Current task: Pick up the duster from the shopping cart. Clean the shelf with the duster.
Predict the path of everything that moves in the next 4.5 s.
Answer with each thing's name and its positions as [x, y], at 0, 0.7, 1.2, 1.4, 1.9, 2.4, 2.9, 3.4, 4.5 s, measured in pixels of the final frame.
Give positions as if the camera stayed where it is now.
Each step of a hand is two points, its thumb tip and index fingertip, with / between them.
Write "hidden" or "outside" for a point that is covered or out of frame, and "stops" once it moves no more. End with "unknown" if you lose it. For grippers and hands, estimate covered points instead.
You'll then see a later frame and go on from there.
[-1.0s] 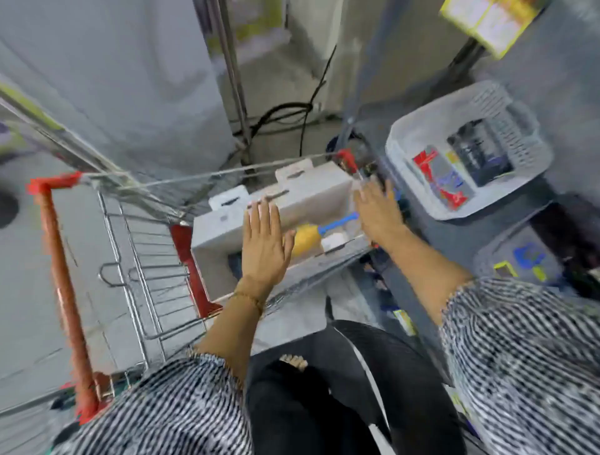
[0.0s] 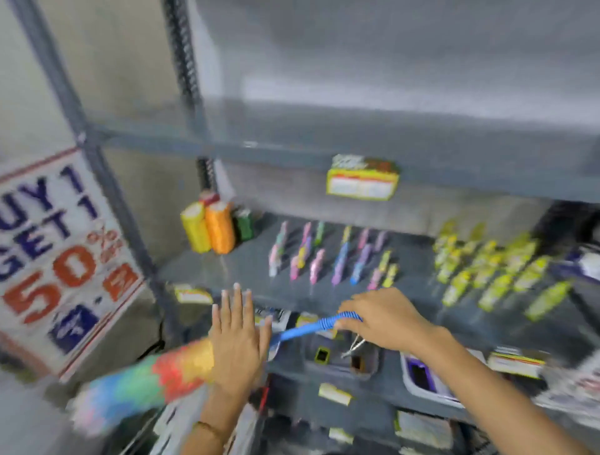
rainbow feather duster with blue handle: [195, 362] outside outside outside outside outside [594, 102] [540, 21] [380, 25]
left hand: [271, 311]/[253, 301] outside [587, 173]/[542, 140] [587, 175]/[544, 139] [549, 179]/[517, 139] [459, 168]/[436, 127] [450, 166]/[412, 127] [421, 172]/[376, 139] [374, 150]/[318, 110]
right hand: [332, 323]/[339, 318] outside outside outside outside outside [599, 215]/[569, 194] outside/[592, 115] [507, 154]/[484, 124]

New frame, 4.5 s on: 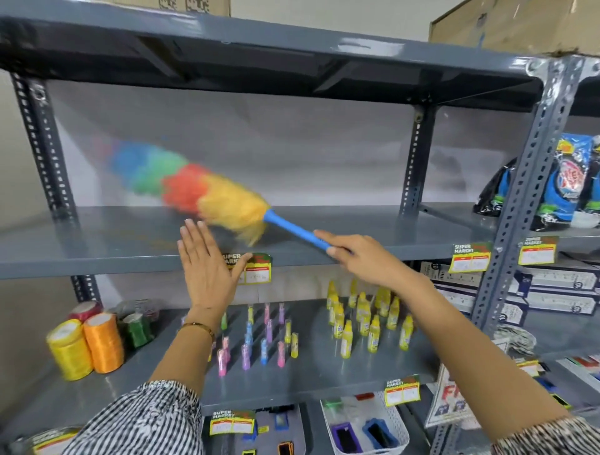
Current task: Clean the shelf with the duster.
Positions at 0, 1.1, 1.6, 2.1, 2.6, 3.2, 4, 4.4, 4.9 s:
rainbow feather duster with blue handle: [220, 199] [228, 210] [186, 200] [164, 204] [165, 196] [172, 229] [204, 191] [221, 218] [134, 232]
left hand: [248, 250]/[199, 224] [248, 232]/[216, 205] [246, 233]/[217, 205] [240, 234]/[216, 208] [240, 232]/[216, 209] [250, 236]/[215, 207] [260, 235]/[232, 204] [242, 235]/[209, 210] [212, 231]/[181, 207]
right hand: [327, 245]/[312, 227] [296, 216]/[285, 210] [278, 203]/[265, 195] [242, 211]/[231, 206] [246, 208]/[237, 201] [281, 238]/[264, 229] [316, 224]/[302, 211] [309, 225]/[292, 217] [279, 219]/[260, 209]

